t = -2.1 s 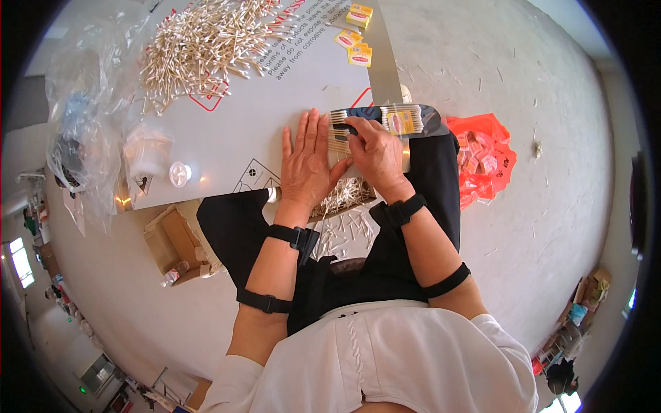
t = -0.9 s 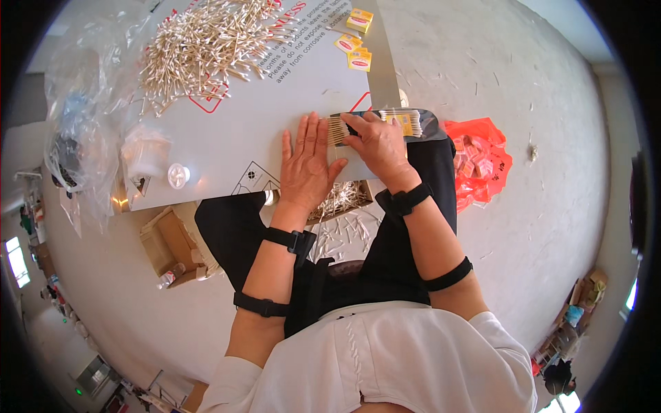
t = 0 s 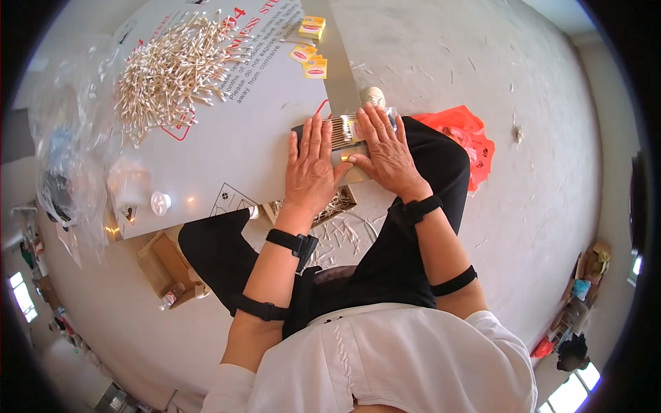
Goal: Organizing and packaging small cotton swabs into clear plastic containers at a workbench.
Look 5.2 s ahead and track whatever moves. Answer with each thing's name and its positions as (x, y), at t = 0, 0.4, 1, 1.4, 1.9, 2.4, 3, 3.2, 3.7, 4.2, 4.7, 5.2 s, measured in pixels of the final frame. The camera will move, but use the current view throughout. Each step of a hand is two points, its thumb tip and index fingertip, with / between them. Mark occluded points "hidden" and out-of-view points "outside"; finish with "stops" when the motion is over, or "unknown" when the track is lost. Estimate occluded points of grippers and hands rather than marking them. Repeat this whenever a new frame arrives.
small bunch of cotton swabs: (340, 131) (336, 132) (337, 133) (356, 129) hidden hidden hidden hidden hidden hidden hidden hidden
small bunch of cotton swabs: hidden hidden hidden hidden hidden hidden (189, 116) (226, 130) (234, 144) (234, 144) (234, 144) (241, 141)
left hand: (350, 162)/(326, 121) (342, 150)/(317, 114) (312, 119)/(302, 96) (330, 115)/(323, 91) (369, 150)/(344, 111) (197, 142)/(182, 125) (203, 127)/(199, 118) (236, 140)/(229, 130) (205, 116)/(199, 114) (177, 140)/(175, 137) (246, 188)/(240, 181) (237, 154)/(223, 133)
right hand: (347, 158)/(363, 110) (408, 129)/(418, 117) (377, 109)/(366, 105) (376, 110)/(364, 107) (396, 119)/(381, 116) (298, 149)/(295, 138) (278, 124)/(277, 119) stops

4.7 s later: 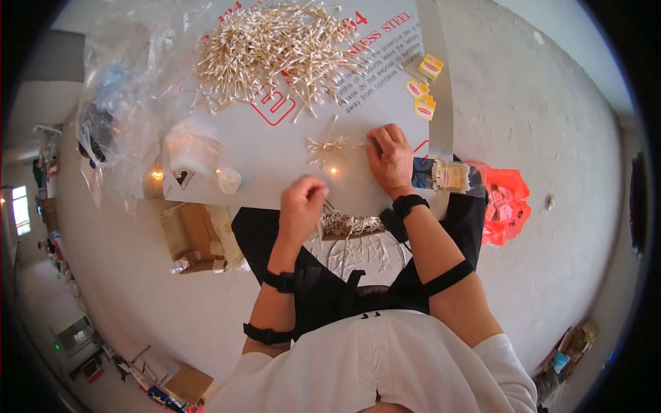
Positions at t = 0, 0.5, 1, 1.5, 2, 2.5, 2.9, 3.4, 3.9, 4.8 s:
small bunch of cotton swabs: (328, 149) (335, 148) (329, 148) (344, 149) (354, 157) (359, 153) (361, 147) (357, 153) (364, 159) (364, 155)
left hand: (327, 193)/(322, 185) (328, 158)/(323, 134) (345, 222)/(344, 213) (348, 152)/(344, 145) (370, 179)/(352, 145) (372, 171)/(358, 132) (372, 158)/(355, 118) (335, 139)/(320, 117) (349, 148)/(350, 139) (348, 144)/(352, 138)
right hand: (372, 142)/(374, 139) (371, 144)/(373, 140) (373, 143)/(373, 139) (373, 141)/(373, 139) (380, 136)/(380, 132) (382, 136)/(381, 130) (385, 134)/(383, 131) (373, 124)/(371, 109) (383, 148)/(387, 133) (388, 151)/(390, 144)

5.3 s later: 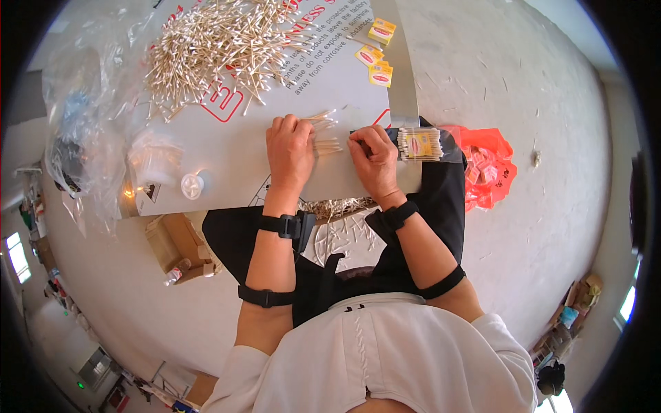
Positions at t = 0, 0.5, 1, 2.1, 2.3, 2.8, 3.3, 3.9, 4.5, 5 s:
single cotton swab: hidden hidden (295, 157) (316, 159) (321, 172) (323, 182) (329, 180) hidden hidden hidden
left hand: (310, 136)/(310, 132) (313, 148)/(313, 145) (303, 154)/(298, 153) (317, 164)/(311, 164) (320, 175)/(313, 176) (324, 176)/(314, 174) (326, 177)/(316, 175) (293, 131)/(292, 128) (305, 120)/(306, 109) (306, 113)/(305, 110)
right hand: (353, 144)/(353, 140) (343, 140)/(344, 136) (361, 149)/(360, 155) (340, 208)/(337, 208) (356, 180)/(346, 175) (346, 190)/(332, 179) (343, 194)/(332, 172) (331, 193)/(320, 175) (326, 197)/(320, 199) (327, 196)/(319, 199)

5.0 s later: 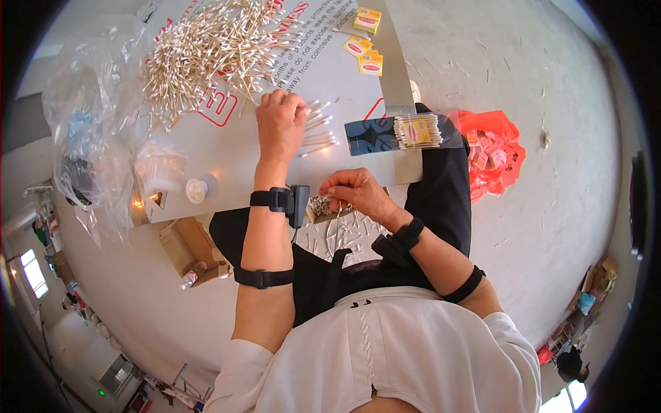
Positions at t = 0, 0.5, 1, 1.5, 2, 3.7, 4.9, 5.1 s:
left hand: (302, 110)/(300, 106) (329, 139)/(306, 106) (270, 129)/(259, 107) (289, 135)/(269, 113) (260, 109)/(241, 106) (296, 108)/(294, 95) (288, 128)/(287, 117) (288, 113)/(287, 102)
right hand: (328, 191)/(321, 194) (335, 183)/(331, 184) (346, 116)/(341, 98) (366, 113)/(354, 97) (358, 120)/(356, 107) (346, 124)/(348, 110) (348, 123)/(348, 110) unknown

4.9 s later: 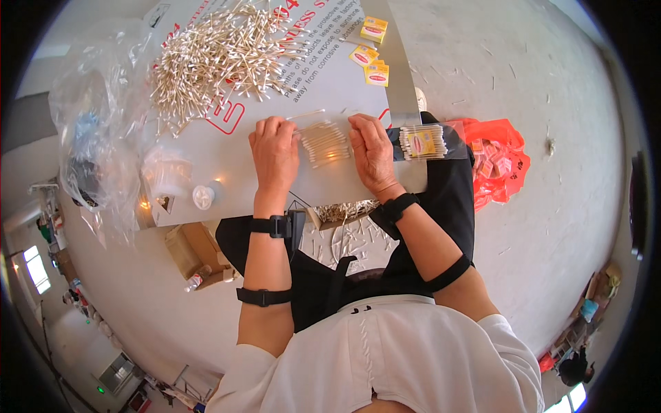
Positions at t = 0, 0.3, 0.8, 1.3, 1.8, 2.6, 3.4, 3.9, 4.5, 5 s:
small bunch of cotton swabs: (324, 142) (324, 142) (329, 143) (335, 142) (343, 144) (344, 146) (345, 146) (336, 149) (343, 144) (346, 145)
left hand: (293, 138)/(292, 127) (293, 123)/(292, 112) (333, 152)/(308, 120) (309, 129)/(298, 106) (328, 136)/(329, 130) (337, 134)/(325, 134) (337, 138)/(331, 142) (318, 117)/(316, 116) (343, 149)/(321, 115) (306, 132)/(298, 108)

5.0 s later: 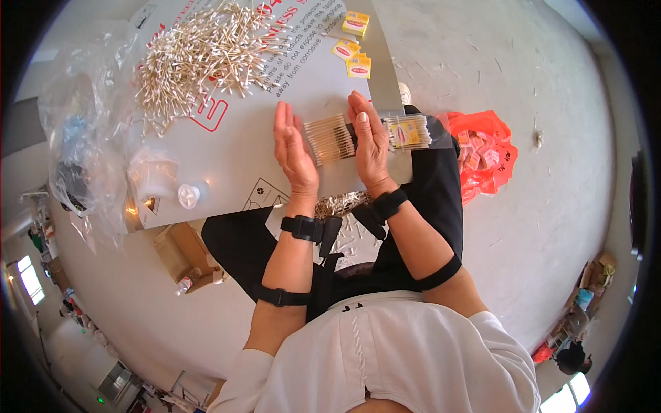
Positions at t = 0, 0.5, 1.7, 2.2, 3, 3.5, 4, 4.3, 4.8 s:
small bunch of cotton swabs: (329, 138) (339, 137) (345, 132) (347, 134) stops
left hand: (289, 126)/(281, 103) (291, 121)/(286, 99) (359, 160)/(331, 114) unknown
right hand: (360, 112)/(353, 96) (367, 116)/(360, 99) (367, 147)/(364, 145) (365, 149)/(365, 147) (364, 145)/(362, 134) (363, 145)/(361, 133) (362, 141)/(360, 132) (360, 134)/(358, 121) (356, 113)/(357, 111)

